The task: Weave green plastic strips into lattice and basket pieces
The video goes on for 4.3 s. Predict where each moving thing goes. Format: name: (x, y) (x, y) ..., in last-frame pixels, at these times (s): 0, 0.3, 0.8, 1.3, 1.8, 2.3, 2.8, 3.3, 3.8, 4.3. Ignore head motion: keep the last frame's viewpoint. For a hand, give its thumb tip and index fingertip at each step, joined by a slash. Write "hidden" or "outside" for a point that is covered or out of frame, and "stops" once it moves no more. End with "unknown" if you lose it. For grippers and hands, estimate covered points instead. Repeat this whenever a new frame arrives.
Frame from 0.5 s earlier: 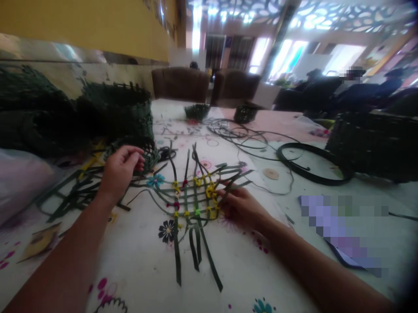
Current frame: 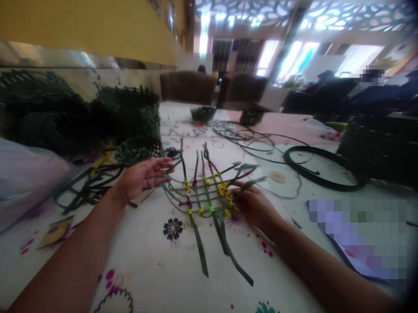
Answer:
green strip lattice with yellow ties: (205, 196) (210, 189) (210, 191) (208, 182) (202, 185) (200, 189) (203, 189) (197, 186) (198, 191) (200, 191)
left hand: (157, 157)/(170, 161) (171, 170)/(178, 170) (190, 177)/(188, 176) (188, 172)/(195, 173) (186, 176)/(190, 176) (169, 174)/(172, 164) (180, 182)/(180, 175) (174, 171)/(173, 164) (169, 172)/(167, 169) unknown
right hand: (232, 191)/(232, 183) (234, 189)/(233, 181) (231, 190)/(231, 184) (235, 184)/(235, 178) (234, 185)/(232, 177) (227, 196)/(226, 185) (232, 188)/(233, 185) (221, 204)/(226, 210) (214, 214)/(220, 220) (215, 214)/(222, 213)

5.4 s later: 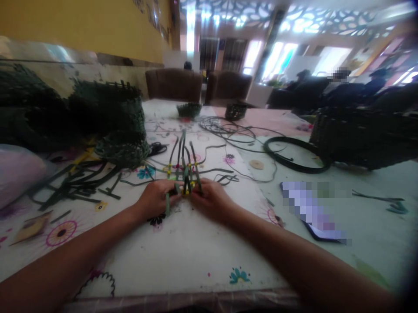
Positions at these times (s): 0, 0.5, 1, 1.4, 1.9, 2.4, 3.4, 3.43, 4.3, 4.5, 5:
left hand: (181, 195)/(185, 190) (186, 195)/(185, 197) (184, 194)/(182, 198) (185, 190)/(178, 197) (184, 190)/(178, 199) (184, 192)/(175, 199) (183, 194)/(184, 198) (183, 193)/(184, 198) (182, 194)/(179, 200) stops
right hand: (192, 193)/(192, 200) (192, 191)/(194, 197) (191, 190)/(195, 194) (191, 189)/(196, 195) (191, 189)/(195, 194) (193, 188)/(198, 190) (192, 187)/(189, 189) (192, 187)/(189, 189) (194, 186)/(189, 183) (194, 185)/(192, 187) (192, 184)/(191, 186)

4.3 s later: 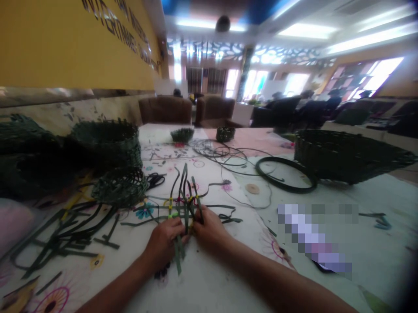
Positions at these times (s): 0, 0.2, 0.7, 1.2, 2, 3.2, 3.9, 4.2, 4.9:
left hand: (185, 234)/(183, 241) (186, 234)/(183, 241) (187, 234)/(183, 240) (186, 227)/(185, 230) (180, 230)/(178, 232) (172, 227)/(170, 231) (157, 223)/(158, 220) (195, 260)/(197, 260) (190, 247)/(188, 231)
right hand: (198, 223)/(192, 219) (197, 221)/(195, 224) (195, 220)/(194, 222) (193, 219)/(196, 226) (194, 219)/(193, 225) (194, 219)/(195, 226) (225, 232)/(235, 237) (214, 216)/(215, 208) (207, 225)/(210, 230)

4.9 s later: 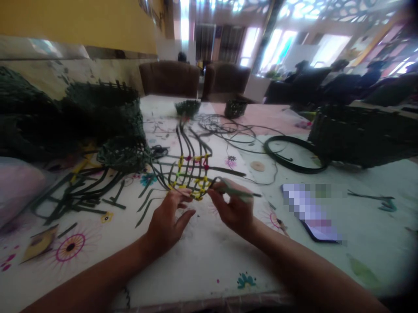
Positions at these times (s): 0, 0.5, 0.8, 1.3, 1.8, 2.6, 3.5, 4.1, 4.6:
green strip lattice with yellow ties: (191, 177) (190, 179) (191, 179) (187, 181) (190, 181) (185, 182) (184, 178) (182, 180) (181, 180)
left hand: (191, 211)/(189, 196) (181, 195)/(175, 199) (185, 205)/(187, 197) (181, 201)/(180, 204) (178, 203)/(178, 206) (184, 199)/(181, 203) (181, 193)/(178, 197) (179, 193)/(176, 195) (177, 202)/(176, 198)
right hand: (209, 191)/(211, 196) (193, 207)/(200, 209) (192, 204)/(196, 207) (208, 195)/(198, 194) (193, 203)/(190, 198) unknown

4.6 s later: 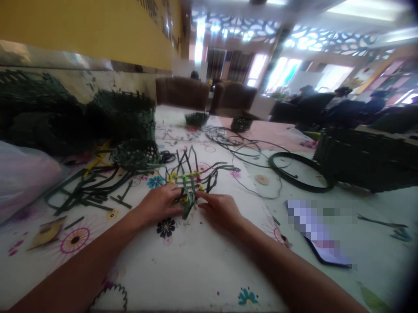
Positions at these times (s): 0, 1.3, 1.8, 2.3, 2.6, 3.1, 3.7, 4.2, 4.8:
green strip lattice with yellow ties: (187, 185) (185, 186) (185, 189) (186, 189) (186, 188) (193, 181) (201, 186) (199, 187) (195, 188)
left hand: (182, 206)/(181, 203) (184, 200)/(176, 200) (183, 202)/(174, 205) (182, 202)/(175, 205) (183, 199)/(172, 200) (177, 185)/(171, 176) (192, 202)/(195, 194) (192, 202)/(190, 204) (191, 200)/(190, 203)
right hand: (201, 205)/(196, 195) (203, 209)/(202, 208) (201, 201)/(202, 206) (199, 198)/(206, 205) (210, 199)/(215, 204) (209, 188)/(218, 192) (197, 201)/(210, 209) (200, 198)/(209, 197) (197, 207)/(197, 210)

